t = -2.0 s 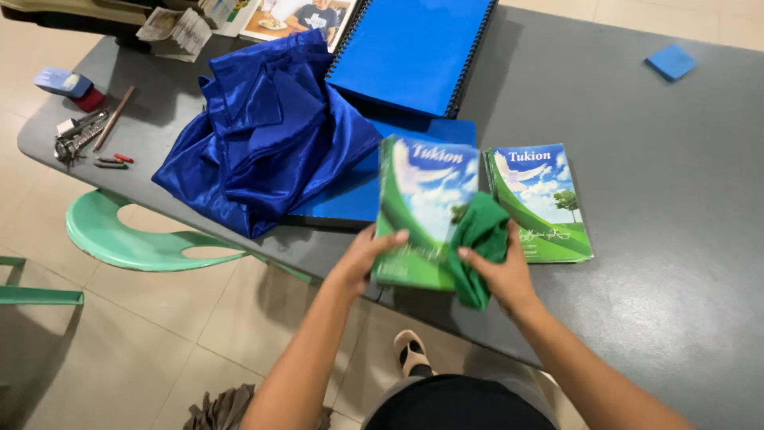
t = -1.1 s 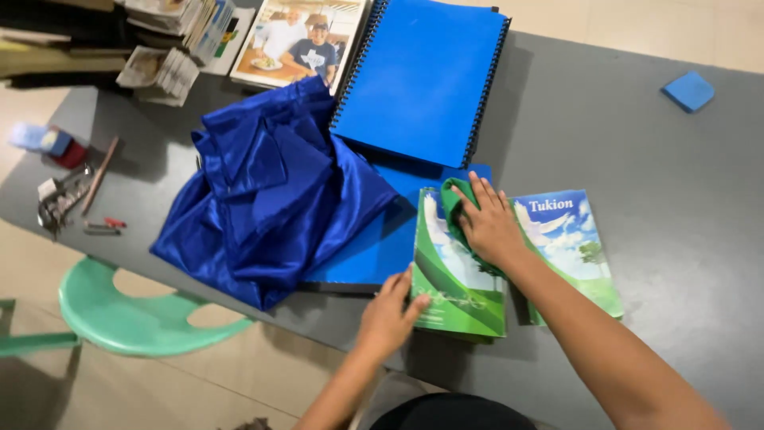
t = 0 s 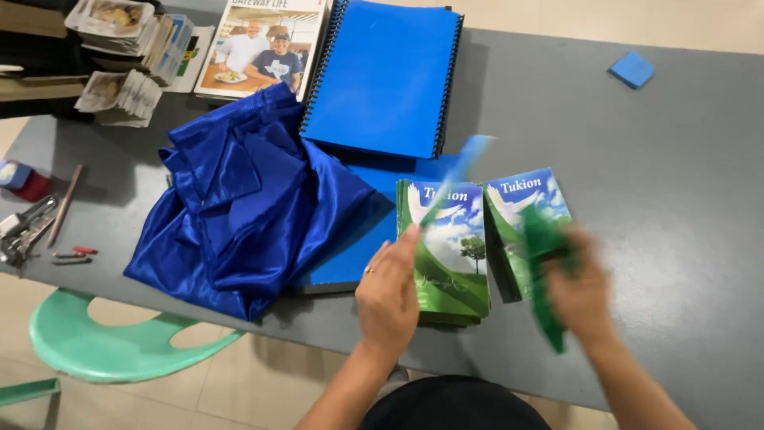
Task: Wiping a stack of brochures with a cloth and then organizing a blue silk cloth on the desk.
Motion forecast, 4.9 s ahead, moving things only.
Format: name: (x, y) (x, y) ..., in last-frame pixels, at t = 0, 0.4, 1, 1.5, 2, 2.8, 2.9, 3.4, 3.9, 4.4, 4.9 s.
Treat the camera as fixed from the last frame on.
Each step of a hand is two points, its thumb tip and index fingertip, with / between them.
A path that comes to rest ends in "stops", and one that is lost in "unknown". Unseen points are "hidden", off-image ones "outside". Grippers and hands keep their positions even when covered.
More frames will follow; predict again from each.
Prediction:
green cloth: (546, 265) (410, 254) (459, 246) (560, 245) (659, 252) (600, 269) (605, 273) (605, 288) (506, 266) (494, 296) (496, 258)
Tukion brochure: (448, 191) (454, 248) (461, 253) (465, 243) (572, 211) (542, 232) (549, 233) (556, 228) stops
left hand: (407, 264)/(411, 231) (446, 313)/(452, 306) (454, 312)/(459, 285) (447, 288)/(456, 269) (534, 240)/(521, 221) (524, 270)/(495, 240) (526, 266)/(498, 235) (582, 267)/(556, 244) (481, 245)/(468, 236) (460, 306)/(467, 265) (437, 233)/(435, 221)
right hand: (549, 264)/(553, 235) (441, 269)/(421, 259) (484, 269)/(456, 260) (563, 246)/(560, 213) (649, 226)/(623, 204) (592, 254)/(576, 233) (598, 258)/(583, 235) (617, 248)/(574, 248) (563, 267)/(525, 229) (500, 282)/(488, 258) (509, 241)/(498, 221)

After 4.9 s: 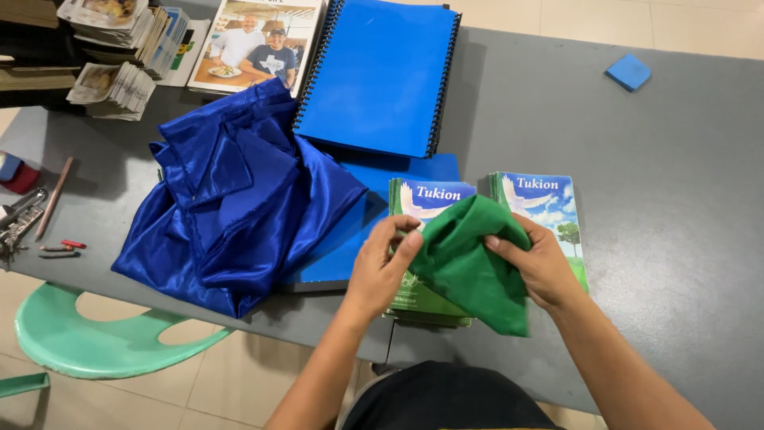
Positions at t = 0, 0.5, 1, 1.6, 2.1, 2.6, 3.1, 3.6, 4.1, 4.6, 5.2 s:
green cloth: (474, 260) (469, 195) (458, 204) (457, 227) (476, 239) (460, 161) (446, 156) (431, 243) (430, 239) (462, 224) (445, 268)
left hand: (415, 234)/(414, 222) (436, 205)/(458, 190) (408, 187)/(420, 161) (410, 251)/(433, 240) (437, 224)/(434, 206) (400, 151)/(402, 131) (395, 149)/(393, 134) (397, 285)/(392, 272) (398, 221)/(369, 200) (412, 201)/(382, 171) (437, 267)/(426, 237)
right hand: (488, 243)/(479, 223) (471, 245)/(496, 160) (500, 205)/(501, 186) (514, 279)/(501, 248) (524, 202)/(533, 162) (526, 178)/(522, 146) (518, 164)/(513, 139) (500, 285)/(495, 275) (454, 229)/(485, 202) (495, 222)/(486, 210) (455, 255)/(462, 212)

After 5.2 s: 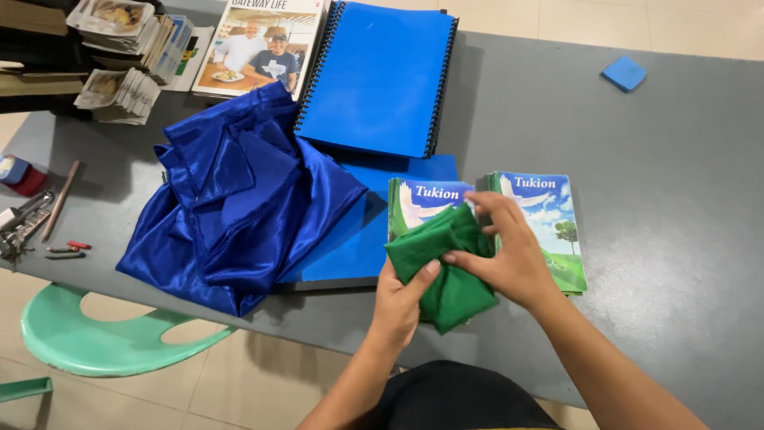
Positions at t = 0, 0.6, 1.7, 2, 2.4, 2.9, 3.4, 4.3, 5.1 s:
green cloth: (444, 265) (430, 255) (506, 195) (594, 190) (432, 247) (452, 286) (541, 247) (588, 259) (580, 259)
Tukion brochure: (433, 245) (433, 245) (427, 231) (426, 212) (437, 244) (439, 246) (454, 241) (539, 226) (546, 234)
left hand: (436, 263)/(426, 234) (395, 279)/(382, 255) (388, 262)/(373, 235) (425, 279)/(450, 254) (437, 308)/(444, 291) (445, 317)/(426, 276) (445, 289)/(462, 248) (506, 260)/(490, 227) (404, 248)/(388, 220)
right hand: (454, 251)/(461, 209) (446, 284)/(413, 266) (514, 198)/(514, 179) (580, 212)/(612, 174) (458, 262)/(430, 234) (480, 291)/(444, 272) (560, 265)/(553, 241) (595, 260)/(589, 250) (583, 261)/(579, 241)

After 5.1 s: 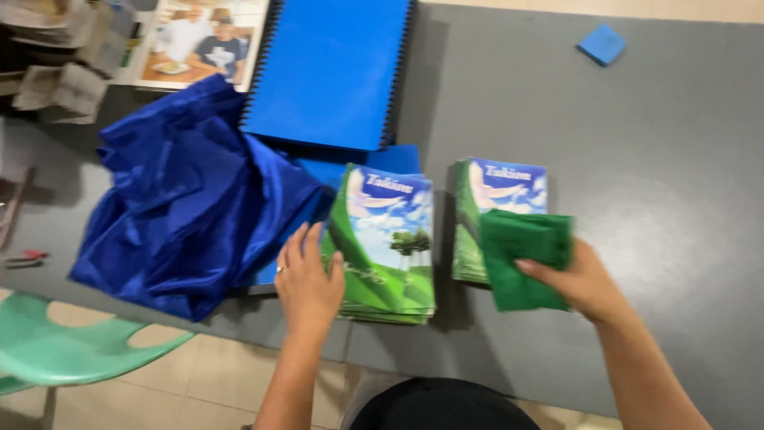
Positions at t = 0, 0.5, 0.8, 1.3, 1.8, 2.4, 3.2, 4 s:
green cloth: (525, 259) (362, 259) (365, 239) (368, 199) (381, 324) (357, 287) (387, 216) (567, 256)
Tukion brochure: (376, 239) (376, 239) (376, 239) (376, 239) (374, 246) (353, 252) (349, 257) (507, 181)
left hand: (341, 255)/(322, 225) (338, 296)/(325, 277) (342, 296)/(324, 281) (344, 300)/(328, 281) (338, 289)/(327, 270) (387, 328)/(380, 313) (385, 321)/(382, 290) (437, 210)/(434, 174)
right hand: (526, 262)/(526, 240) (396, 271)/(353, 247) (397, 260)/(354, 222) (391, 219)/(360, 190) (415, 334)/(375, 313) (383, 303)/(347, 278) (414, 233)/(375, 209) (569, 257)/(559, 237)

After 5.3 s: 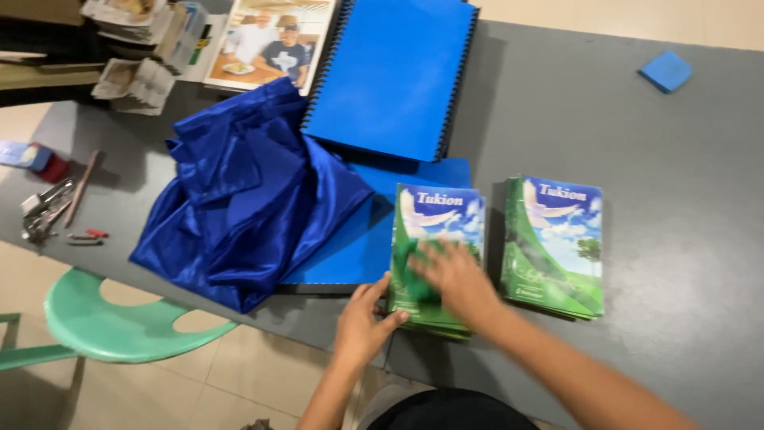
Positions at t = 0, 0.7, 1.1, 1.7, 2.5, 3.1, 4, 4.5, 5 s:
green cloth: (427, 270) (427, 242) (542, 153) (456, 217) (438, 261) (644, 258) (582, 278) (421, 272) (434, 323)
Tukion brochure: (434, 256) (434, 256) (426, 205) (427, 247) (439, 239) (598, 218) (563, 245) stops
left hand: (404, 314)/(389, 271) (401, 302)/(387, 275) (374, 259)/(380, 229) (419, 319)/(429, 291) (419, 313)/(428, 289) (523, 249)/(527, 236) (479, 273)/(466, 244) (415, 316)/(399, 276) (403, 315)/(389, 285)
right hand: (445, 283)/(411, 260) (440, 271)/(422, 227) (543, 196)/(543, 163) (456, 246)/(456, 202) (474, 275)/(435, 248) (660, 254)/(643, 240) (590, 286)/(584, 283) (451, 280)/(430, 255) (464, 340)/(429, 304)

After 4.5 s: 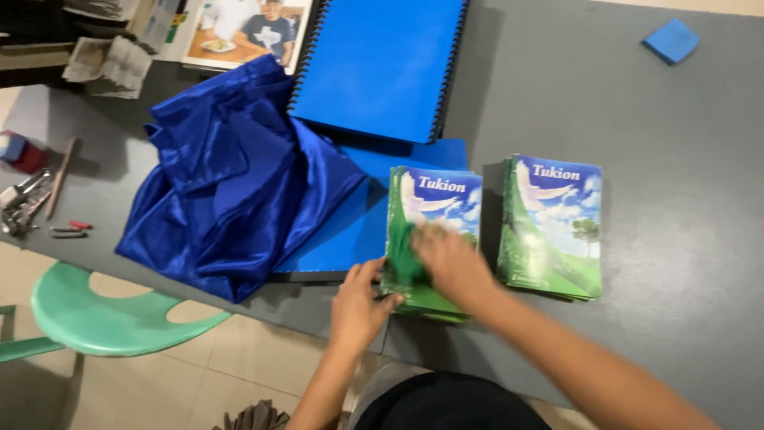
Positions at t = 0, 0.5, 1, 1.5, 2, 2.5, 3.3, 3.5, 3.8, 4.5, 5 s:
green cloth: (408, 256) (421, 306) (529, 136) (398, 271) (407, 257) (622, 220) (598, 263) (615, 260) (422, 298) (410, 261) (443, 199)
Tukion brochure: (433, 239) (433, 239) (411, 191) (420, 237) (428, 234) (477, 182) (550, 222) (547, 230) stops
left hand: (401, 299)/(385, 260) (390, 299)/(376, 268) (365, 251)/(363, 231) (407, 321)/(413, 306) (415, 315)/(418, 304) (419, 227)/(430, 207) (509, 269)/(497, 243) (470, 265)/(458, 228) (388, 286)/(366, 270) (390, 294)/(372, 264) (379, 281)/(367, 264)
right hand: (438, 262)/(417, 238) (451, 321)/(415, 287) (546, 166)/(544, 143) (428, 280)/(403, 257) (429, 275)/(408, 249) (614, 227)/(611, 202) (595, 266)/(597, 247) (611, 265)/(613, 243) (462, 310)/(419, 276) (446, 270)/(397, 244) (460, 216)/(435, 189)

